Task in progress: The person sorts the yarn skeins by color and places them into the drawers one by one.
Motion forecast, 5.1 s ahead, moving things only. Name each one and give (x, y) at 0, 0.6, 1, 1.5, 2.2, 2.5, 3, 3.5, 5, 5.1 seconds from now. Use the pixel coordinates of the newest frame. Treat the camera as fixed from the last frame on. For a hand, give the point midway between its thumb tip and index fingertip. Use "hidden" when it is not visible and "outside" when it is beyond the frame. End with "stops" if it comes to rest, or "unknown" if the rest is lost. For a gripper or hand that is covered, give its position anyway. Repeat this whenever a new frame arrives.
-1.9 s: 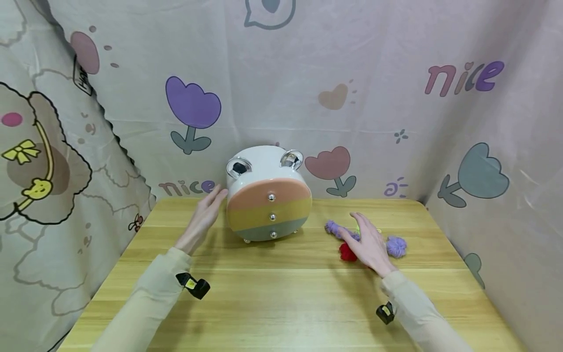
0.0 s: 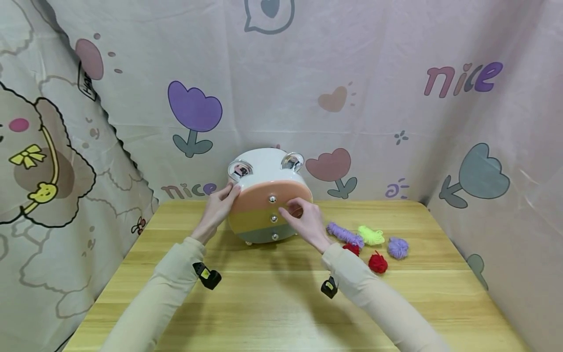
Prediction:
peach drawer with silver knob: (271, 196) (271, 196) (271, 196) (271, 195) (271, 198) (273, 200) (275, 205) (277, 210) stops
right hand: (276, 211) (267, 206) (266, 203) (265, 201) (265, 204) (267, 209) (270, 218) (271, 226) (277, 230) (281, 231)

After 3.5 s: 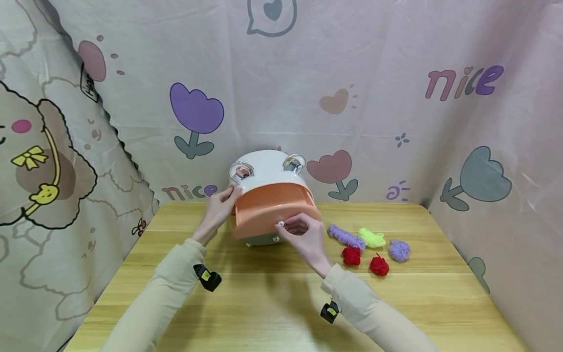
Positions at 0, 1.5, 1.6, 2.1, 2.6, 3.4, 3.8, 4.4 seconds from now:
right hand: (273, 228) (278, 232) (283, 233) (321, 234) (344, 242) (346, 254) (347, 258) (347, 259)

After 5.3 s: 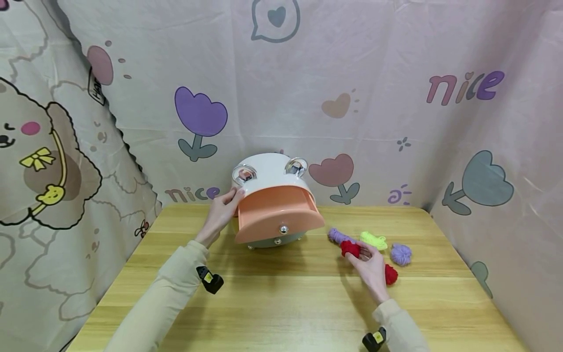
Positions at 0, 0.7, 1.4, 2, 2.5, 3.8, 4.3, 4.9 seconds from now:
red yarn ball: (351, 249) (344, 219) (315, 196) (284, 190) (271, 188) (251, 218) stops
right hand: (348, 251) (342, 219) (312, 195) (281, 188) (267, 186) (278, 184) (308, 184) (348, 200)

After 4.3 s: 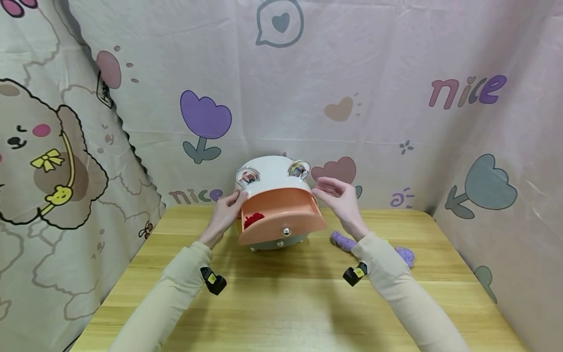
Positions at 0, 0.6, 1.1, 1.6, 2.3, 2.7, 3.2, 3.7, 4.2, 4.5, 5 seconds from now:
right hand: (310, 186) (350, 203) (381, 220) (393, 246) (394, 262) (391, 268) (387, 272) (385, 276) (385, 278) (385, 279) (384, 272)

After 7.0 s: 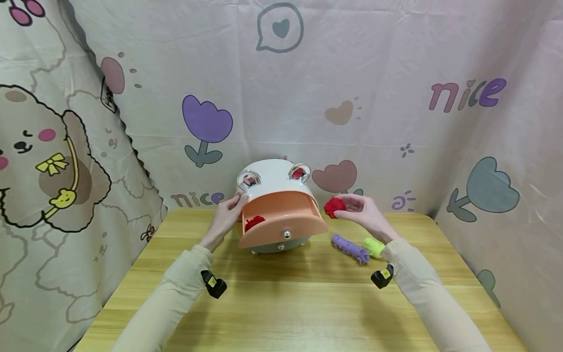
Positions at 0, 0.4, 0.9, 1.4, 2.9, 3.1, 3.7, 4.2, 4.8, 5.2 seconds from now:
red yarn ball: (335, 207) (322, 203) (311, 200) (298, 208) stops
right hand: (330, 207) (318, 203) (305, 199) (298, 197) (314, 199) (317, 199) (322, 206) (308, 227) (291, 236) (285, 238)

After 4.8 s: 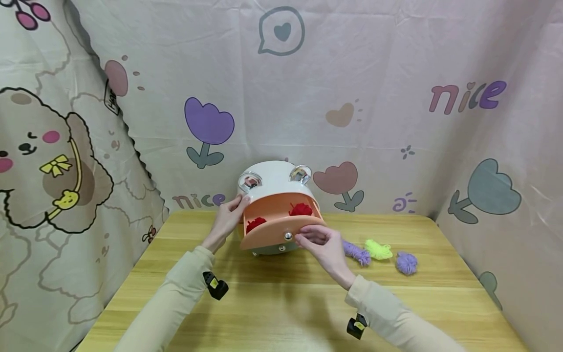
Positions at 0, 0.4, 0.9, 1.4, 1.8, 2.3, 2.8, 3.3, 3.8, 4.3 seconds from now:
peach drawer with silver knob: (284, 224) (284, 224) (285, 224) (284, 224) (284, 223) (284, 221) (283, 217) (281, 213) (280, 210) (280, 209)
right hand: (292, 238) (287, 239) (283, 241) (283, 240) (283, 238) (282, 234) (279, 227) (277, 221) (277, 217) (276, 214)

